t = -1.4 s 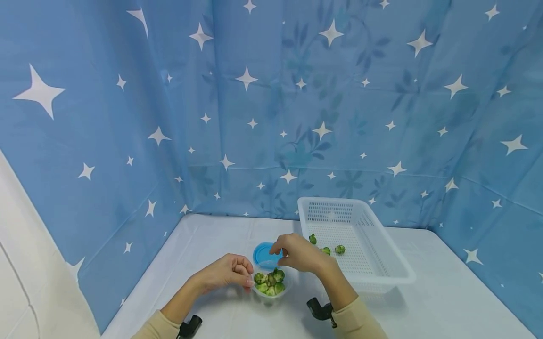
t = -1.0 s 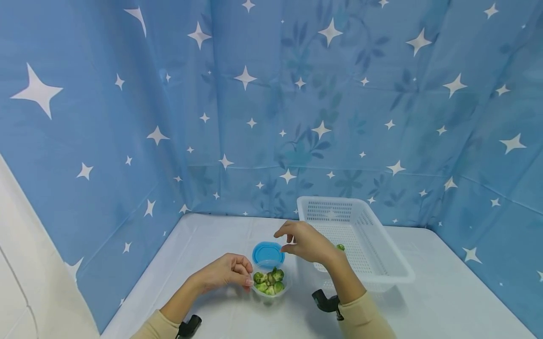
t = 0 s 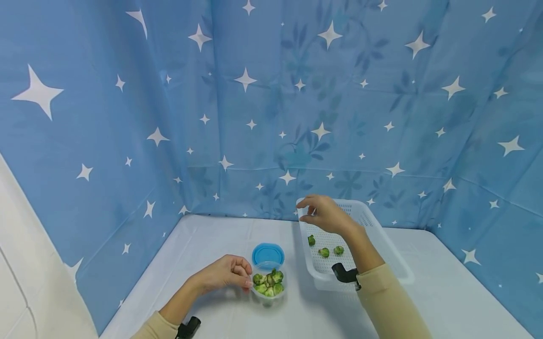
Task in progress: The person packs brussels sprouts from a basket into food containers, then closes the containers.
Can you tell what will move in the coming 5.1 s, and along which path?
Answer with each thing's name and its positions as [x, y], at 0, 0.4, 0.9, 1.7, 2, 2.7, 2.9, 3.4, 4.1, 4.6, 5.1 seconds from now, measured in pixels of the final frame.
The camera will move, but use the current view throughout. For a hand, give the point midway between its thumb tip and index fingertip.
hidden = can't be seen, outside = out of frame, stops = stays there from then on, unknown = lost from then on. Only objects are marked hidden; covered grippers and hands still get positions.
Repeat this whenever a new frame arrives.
right hand: [303, 216] [312, 214] [316, 218] [315, 233] [316, 236] [317, 241] [318, 243] [318, 247] [320, 249] [320, 249] [318, 238]

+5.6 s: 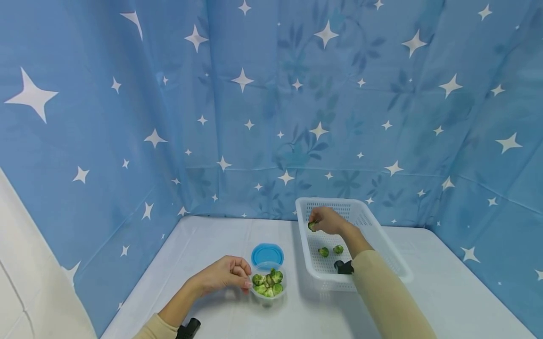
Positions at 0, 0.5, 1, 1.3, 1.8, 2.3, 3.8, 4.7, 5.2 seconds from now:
green brussels sprout: [312, 226] [301, 215] [290, 214] [285, 217] [278, 227] [274, 237] [269, 261] [266, 269] [267, 271]
right hand: [315, 227] [304, 216] [294, 216] [288, 221] [282, 232] [278, 241] [272, 264] [270, 274] [270, 274]

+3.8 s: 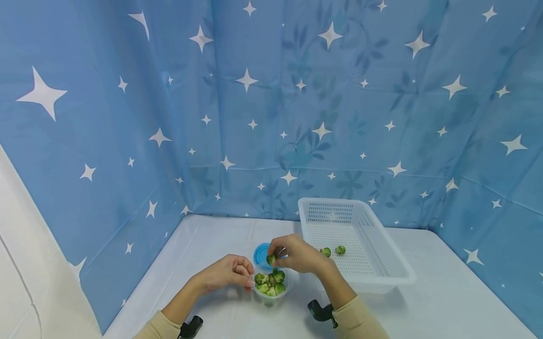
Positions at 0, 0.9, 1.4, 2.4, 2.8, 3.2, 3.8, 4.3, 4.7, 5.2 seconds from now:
green brussels sprout: [271, 260] [269, 268] stops
right hand: [274, 263] [272, 273] [272, 273] [271, 274] [271, 271] [273, 256] [280, 234] [292, 222] [303, 215] [314, 214]

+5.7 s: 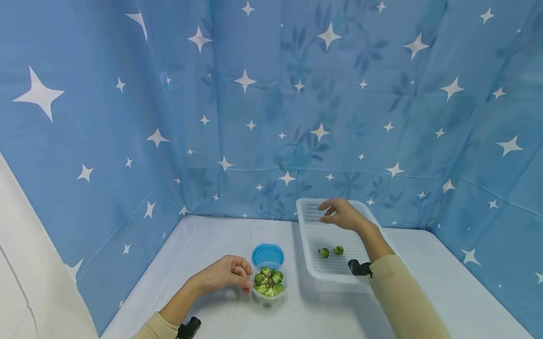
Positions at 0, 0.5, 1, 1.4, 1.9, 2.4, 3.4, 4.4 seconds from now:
green brussels sprout: [339, 250] [339, 250] [339, 250] [339, 250] [339, 250] [339, 250] [338, 250] [328, 225]
right hand: [323, 216] [327, 223] [329, 231] [333, 239] [337, 247] [340, 250] [341, 250] [330, 228]

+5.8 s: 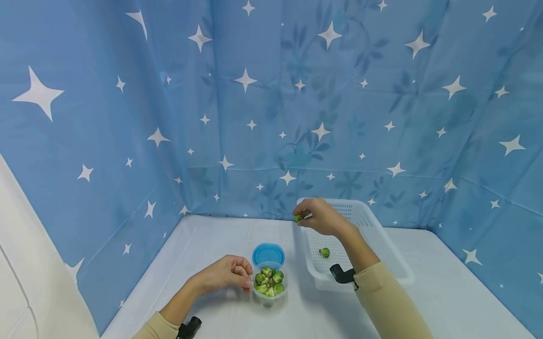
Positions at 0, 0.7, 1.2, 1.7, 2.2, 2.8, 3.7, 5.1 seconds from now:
green brussels sprout: [298, 218] [285, 231] [279, 243] [277, 253] [277, 263] [274, 276] [274, 285] [271, 284]
right hand: [299, 222] [286, 236] [281, 247] [278, 258] [278, 268] [277, 281] [276, 289] [274, 289]

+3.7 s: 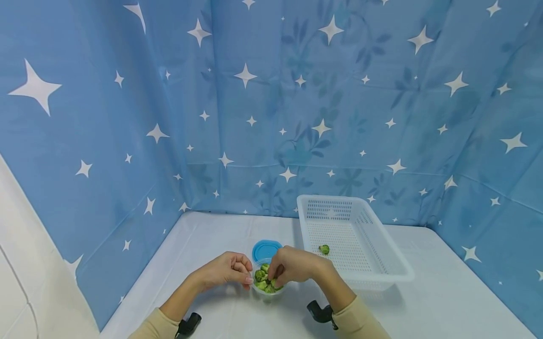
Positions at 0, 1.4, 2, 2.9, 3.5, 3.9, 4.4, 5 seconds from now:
right hand: [276, 286] [274, 286] [282, 250] [308, 213] [316, 214] [319, 220] [322, 228] [323, 238]

